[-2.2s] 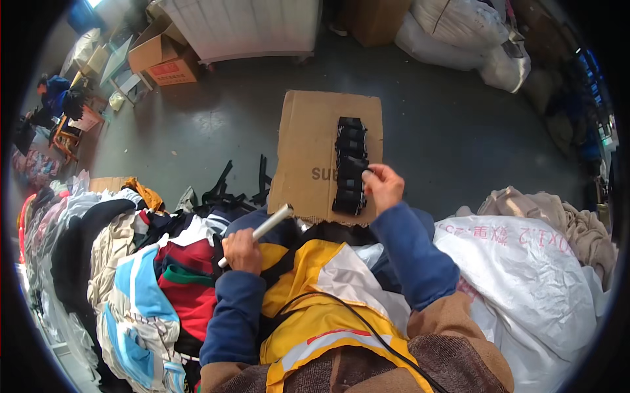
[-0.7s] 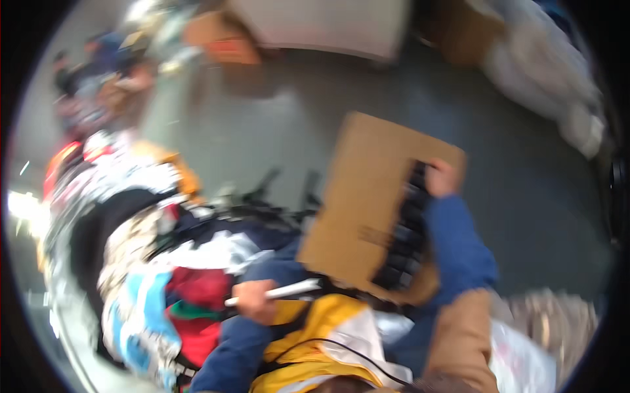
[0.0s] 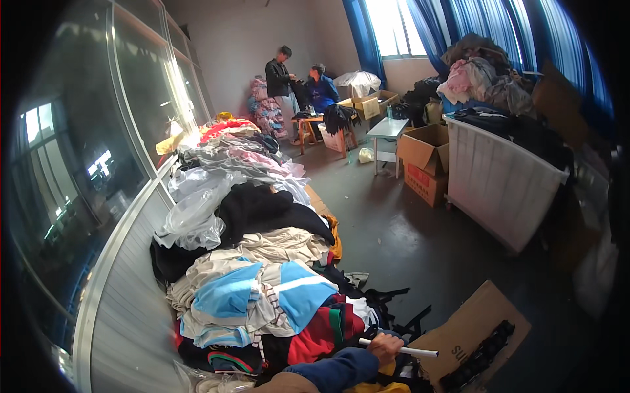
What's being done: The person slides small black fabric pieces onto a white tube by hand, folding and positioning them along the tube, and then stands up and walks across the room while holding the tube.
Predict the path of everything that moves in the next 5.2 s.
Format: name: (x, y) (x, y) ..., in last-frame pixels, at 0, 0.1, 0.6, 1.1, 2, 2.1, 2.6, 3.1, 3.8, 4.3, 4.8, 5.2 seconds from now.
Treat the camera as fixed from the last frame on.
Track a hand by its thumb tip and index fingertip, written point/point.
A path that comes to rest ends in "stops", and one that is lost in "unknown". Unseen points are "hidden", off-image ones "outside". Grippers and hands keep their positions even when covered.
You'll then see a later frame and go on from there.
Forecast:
white plastic tube: (400, 349) (399, 349) (330, 350) (349, 363) (374, 381) (378, 383) outside outside outside outside outside outside
left hand: (398, 348)/(399, 346) (398, 347)/(399, 347) (329, 351)/(330, 347) (343, 364)/(341, 360) outside outside outside outside outside outside outside outside
right hand: outside/(442, 388) outside/(438, 389) outside outside outside/(391, 387) outside/(397, 388) outside outside outside outside outside outside

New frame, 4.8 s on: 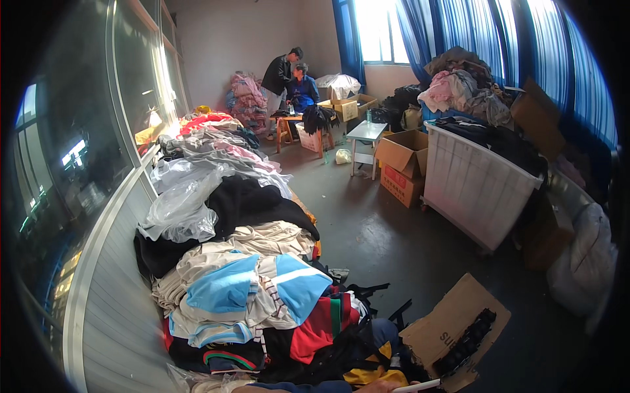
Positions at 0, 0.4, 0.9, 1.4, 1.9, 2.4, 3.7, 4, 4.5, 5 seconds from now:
white plastic tube: (413, 387) (406, 387) (388, 386) outside (354, 392) (394, 367) (397, 362) (396, 371) (393, 389) (396, 392)
black fabric strip: hidden hidden (403, 392) outside outside outside (393, 392) outside outside outside
left hand: outside/(406, 392) outside/(403, 390) (378, 392)/(379, 388) outside outside/(348, 392) (405, 376)/(402, 372) (406, 379)/(397, 376) (401, 386)/(395, 382) outside/(390, 392) outside/(396, 385)
right hand: (403, 392)/(403, 390) outside/(396, 391) (414, 385)/(410, 379) outside (457, 380)/(457, 377) (403, 388)/(405, 381) (406, 386)/(405, 381) outside/(414, 387) (415, 392)/(419, 385) (402, 392)/(409, 386)

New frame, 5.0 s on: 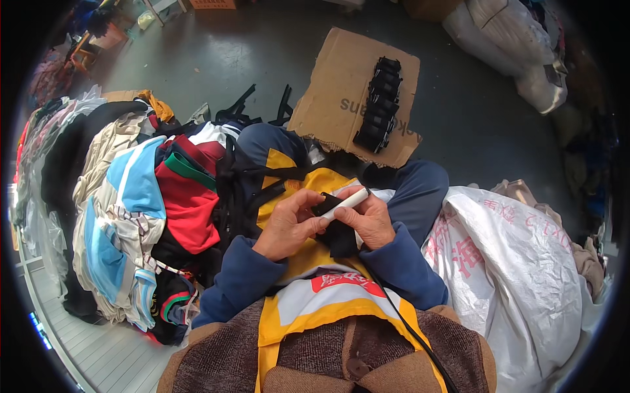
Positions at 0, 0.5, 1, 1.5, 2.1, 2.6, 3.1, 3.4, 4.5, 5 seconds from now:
white plastic tube: (330, 214) (339, 209) (336, 207) (327, 207) (325, 207) (328, 203) (329, 205) (331, 206) (329, 177) (314, 179)
black fabric strip: (338, 228) (343, 227) (343, 219) (340, 211) (336, 213) (337, 212) (338, 214) (337, 215) (354, 192) (343, 190)
left hand: (327, 221)/(322, 204) (330, 227)/(320, 219) (329, 220)/(321, 214) (317, 204)/(318, 204) (323, 219)/(314, 211) (324, 204)/(321, 207) (328, 215)/(329, 204) (326, 217)/(327, 202) (321, 197)/(318, 191) (339, 186)/(337, 173)
right hand: (337, 211)/(341, 195) (354, 199)/(355, 182) (346, 205)/(352, 173) (349, 197)/(347, 194) (344, 196)/(343, 195) (344, 196)/(343, 191) (343, 198)/(342, 196) (340, 202)/(337, 195) (374, 172)/(373, 171) (361, 181)/(364, 171)

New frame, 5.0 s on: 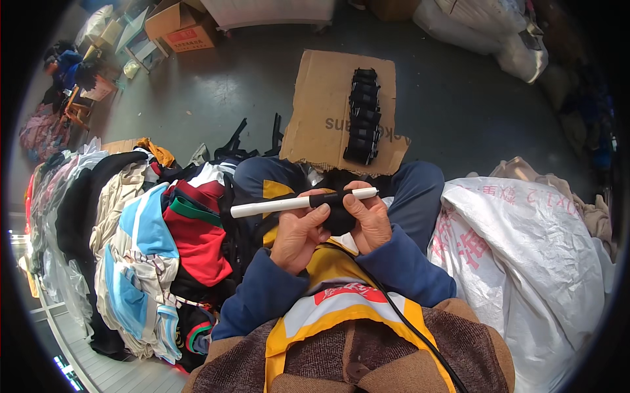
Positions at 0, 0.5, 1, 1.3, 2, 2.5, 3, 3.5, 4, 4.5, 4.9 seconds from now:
white plastic tube: (304, 202) (292, 204) (285, 196) (310, 171) (321, 182) (325, 196) (330, 198) (333, 194) (330, 196) (335, 187) (326, 190)
black fabric strip: (333, 208) (326, 208) (321, 200) (353, 182) (355, 195) (357, 204) (361, 203) (362, 203) (359, 205) (362, 199) (358, 198)
left hand: (327, 205)/(325, 193) (324, 203)/(318, 192) (319, 199)/(312, 188) (339, 174)/(336, 161) (350, 181)/(347, 175) (355, 189)/(344, 187) (355, 188)/(343, 188) (346, 195)/(335, 187) (351, 194)/(353, 187) stops
right hand: (348, 196)/(350, 186) (340, 213)/(342, 189) (343, 191)/(336, 182) (371, 173)/(370, 160) (371, 176)/(358, 173) (365, 190)/(357, 187) (369, 185)/(366, 184) (373, 184)/(369, 183) (370, 195)/(363, 188) (371, 192)/(365, 184) (372, 186)/(363, 180)

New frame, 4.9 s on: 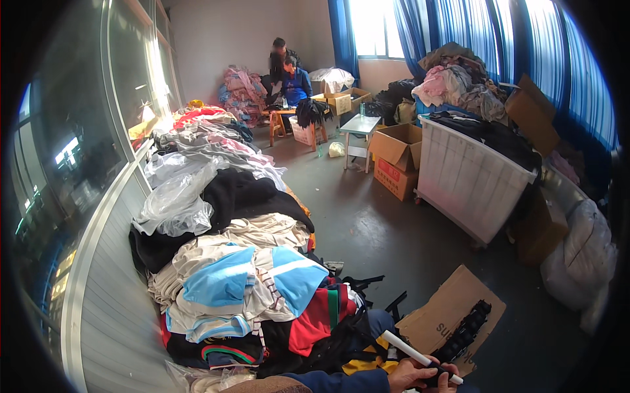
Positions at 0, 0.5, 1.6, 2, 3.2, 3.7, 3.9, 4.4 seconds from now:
white plastic tube: (423, 360) (420, 357) (416, 358) (412, 354) (418, 360) (412, 363) stops
black fabric strip: (435, 374) (435, 373) (431, 370) (431, 368) (430, 374) (426, 378) (418, 374) (417, 373)
left hand: (437, 370)/(439, 365) (436, 367)/(436, 361) (434, 364)/(433, 360) (430, 360)/(431, 359) (429, 373)/(434, 367) (425, 371)/(426, 365) (417, 368)/(419, 360) (410, 370)/(415, 363)
right hand: (448, 372)/(445, 366) (445, 370)/(443, 367) (442, 371)/(438, 368) (451, 372)/(448, 367) (441, 371)/(442, 366) (431, 377)/(439, 372) (429, 371)/(432, 368) (424, 370)/(432, 366)

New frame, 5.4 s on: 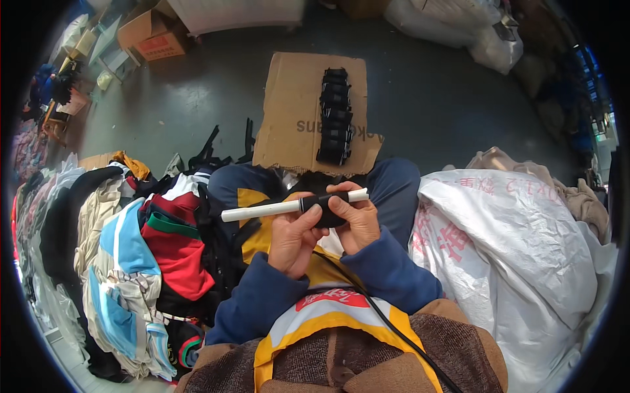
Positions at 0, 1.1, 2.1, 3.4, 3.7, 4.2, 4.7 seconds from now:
white plastic tube: (295, 205) (281, 208) (292, 206) (298, 205) (294, 208) (291, 212) (290, 214)
left hand: (316, 207)/(312, 196) (309, 208)/(304, 203) (316, 204)/(313, 194) (320, 203)/(319, 196) (317, 207)/(312, 197) (302, 209)/(293, 201) (309, 213)/(307, 202)
right hand: (334, 197)/(340, 184) (320, 213)/(318, 200) (340, 197)/(339, 188) (341, 197)/(341, 187) (348, 206)/(351, 184) (335, 204)/(335, 193) (332, 211)/(331, 194)

